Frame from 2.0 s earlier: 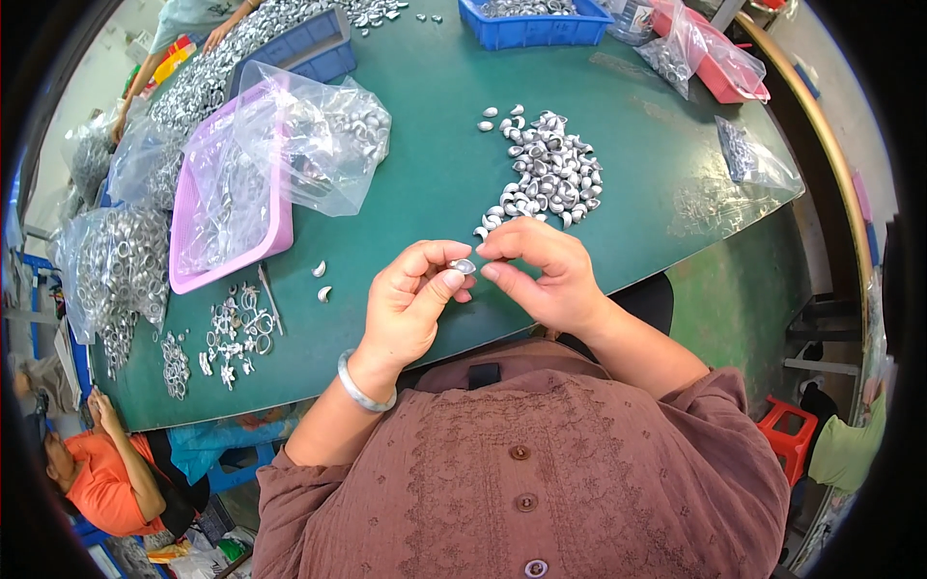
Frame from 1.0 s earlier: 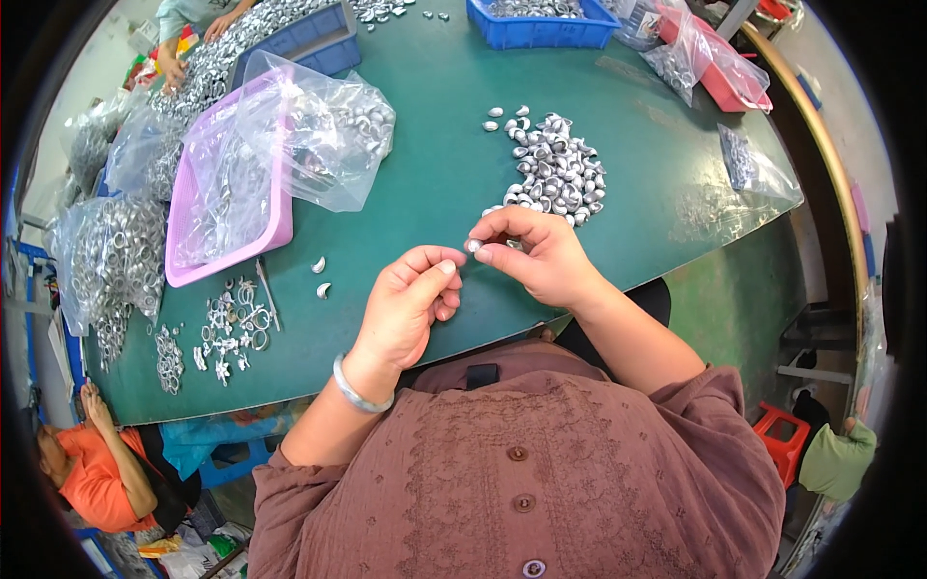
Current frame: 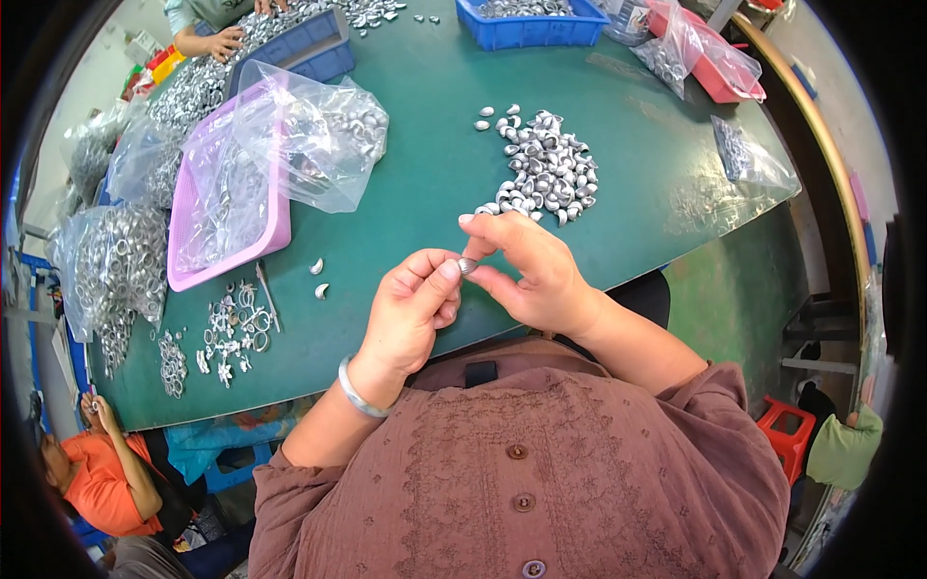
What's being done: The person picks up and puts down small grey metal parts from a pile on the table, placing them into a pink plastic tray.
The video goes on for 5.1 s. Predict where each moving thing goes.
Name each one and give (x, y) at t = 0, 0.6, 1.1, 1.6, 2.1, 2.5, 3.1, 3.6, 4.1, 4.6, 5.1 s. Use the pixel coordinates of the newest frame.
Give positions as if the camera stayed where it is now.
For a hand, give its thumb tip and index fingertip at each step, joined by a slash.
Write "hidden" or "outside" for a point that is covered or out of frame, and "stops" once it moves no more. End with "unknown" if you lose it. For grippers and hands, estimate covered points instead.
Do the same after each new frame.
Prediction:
small grey metal shell-shaped part: (466, 266) (465, 271) (453, 268) (431, 260) (436, 276) (435, 291) (446, 298) (437, 274) (434, 277) (434, 280) (439, 296)
small grey metal shell-shaped part: hidden hidden hidden (491, 229) (491, 229) (487, 237) (461, 265) (464, 260) (467, 266) (469, 270) (473, 273)
left hand: (451, 262)/(463, 268) (454, 268)/(471, 260) (434, 257)/(467, 268) (421, 252)/(445, 274) (420, 256)/(453, 256) (435, 258)/(454, 259) (449, 254)/(468, 257) (458, 268)/(465, 248) (463, 278)/(464, 249) (471, 282)/(464, 242) (476, 289)/(463, 238)
right hand: (477, 272)/(467, 221) (477, 277)/(468, 221) (481, 269)/(473, 220) (512, 249)/(508, 235) (504, 240)/(502, 224) (495, 241)/(494, 229) (488, 264)/(483, 247) (485, 269)/(485, 259) (485, 273)/(485, 258) stops

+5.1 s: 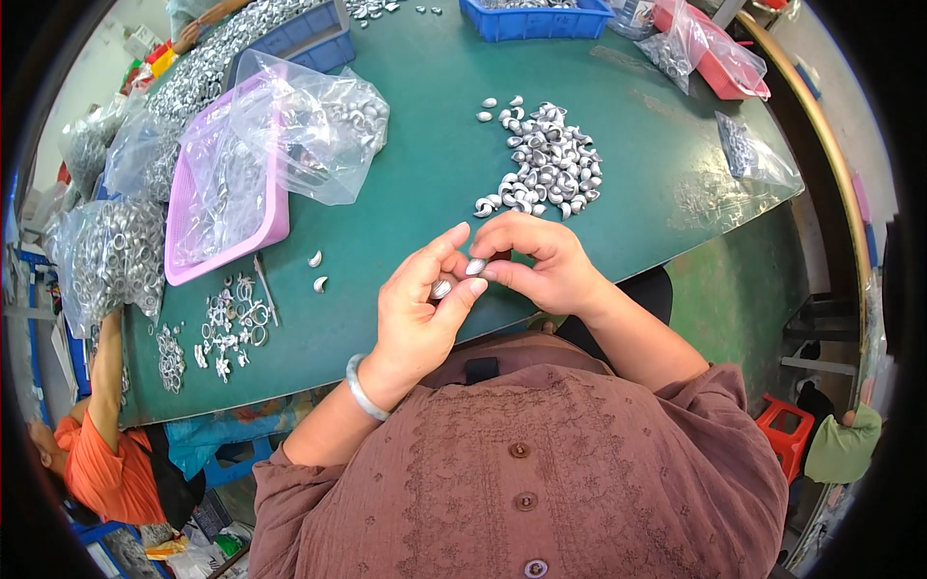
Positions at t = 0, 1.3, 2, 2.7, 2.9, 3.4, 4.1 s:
small grey metal shell-shaped part: (440, 289) (431, 270) hidden hidden hidden hidden (396, 253)
left hand: (477, 282)/(464, 231) (465, 255)/(471, 245) (460, 248)/(471, 250) (465, 252)/(473, 250) (466, 251)/(473, 252) (470, 254)/(473, 252) (391, 225)/(409, 211)
right hand: (488, 272)/(486, 256) (477, 262)/(489, 247) (478, 269)/(487, 254) (477, 269)/(488, 256) (476, 269)/(488, 256) (477, 267)/(490, 253) outside

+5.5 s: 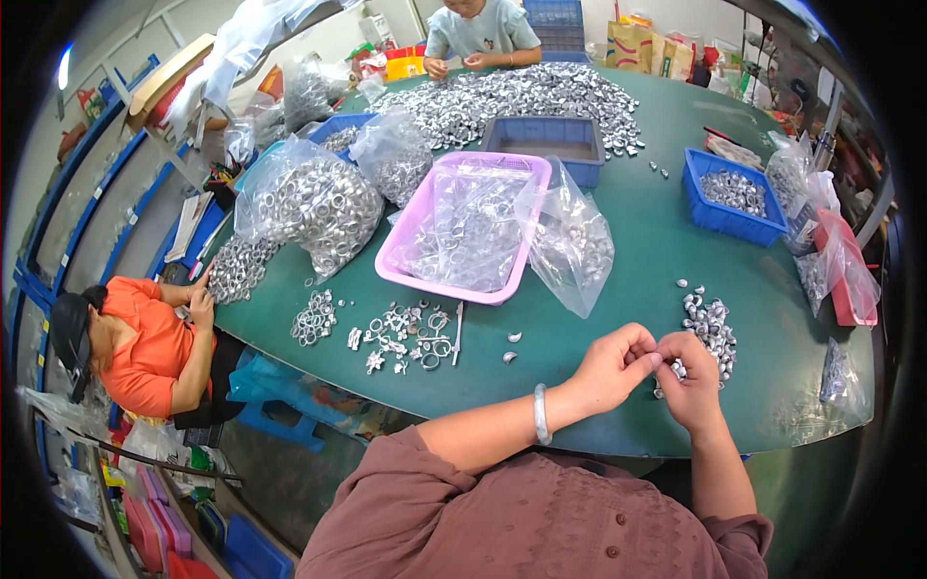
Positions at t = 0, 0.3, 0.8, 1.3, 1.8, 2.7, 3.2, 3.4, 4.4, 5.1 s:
left hand: (656, 357)/(650, 354) (651, 371)/(652, 362) (646, 379)/(650, 373) (644, 381)/(648, 374) (642, 380)/(641, 375) (634, 376)/(637, 368) (625, 356)/(634, 366) (627, 360)/(635, 369) (631, 374)/(640, 366) (625, 368)/(642, 367)
right hand: (657, 363)/(661, 354) (660, 375)/(664, 368) (656, 388)/(661, 381) (652, 389)/(659, 384) (648, 388)/(654, 383) (646, 385)/(653, 375) (647, 384)/(654, 374) (647, 384)/(653, 374) (656, 379)/(647, 372) (643, 392)/(641, 385)

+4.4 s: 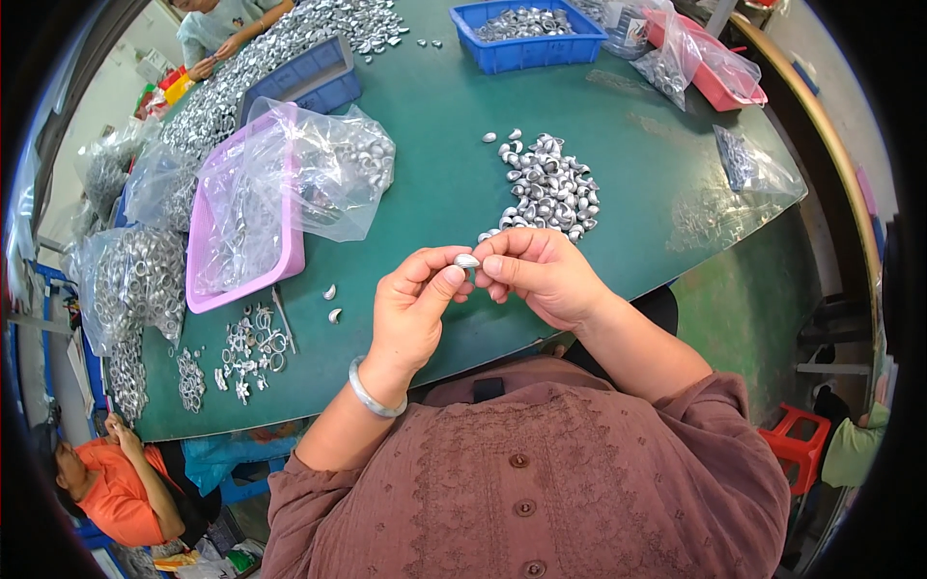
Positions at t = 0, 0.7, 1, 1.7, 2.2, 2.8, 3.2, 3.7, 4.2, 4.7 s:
small grey metal shell-shaped part: (466, 262) (456, 267) (458, 278) (461, 280) (471, 275) (455, 277) hidden hidden hidden hidden
small grey metal shell-shaped part: hidden hidden hidden hidden hidden hidden (488, 246) (492, 249) (489, 262) (484, 267)
left hand: (458, 269)/(467, 254) (445, 267)/(469, 254) (448, 274)/(471, 259) (452, 278)/(471, 262) (458, 274)/(478, 282) (448, 279)/(468, 261) (443, 273)/(458, 264) (465, 266)/(467, 252) (475, 269)/(483, 265) (468, 274)/(478, 270)
right hand: (490, 261)/(476, 259) (481, 285)/(472, 278) (480, 291)/(479, 281) (477, 291)/(485, 281) (486, 270)/(477, 268) (512, 250)/(509, 233) (494, 253)/(490, 238) (497, 258)/(493, 243) (489, 280)/(491, 256) (488, 278)/(485, 255)

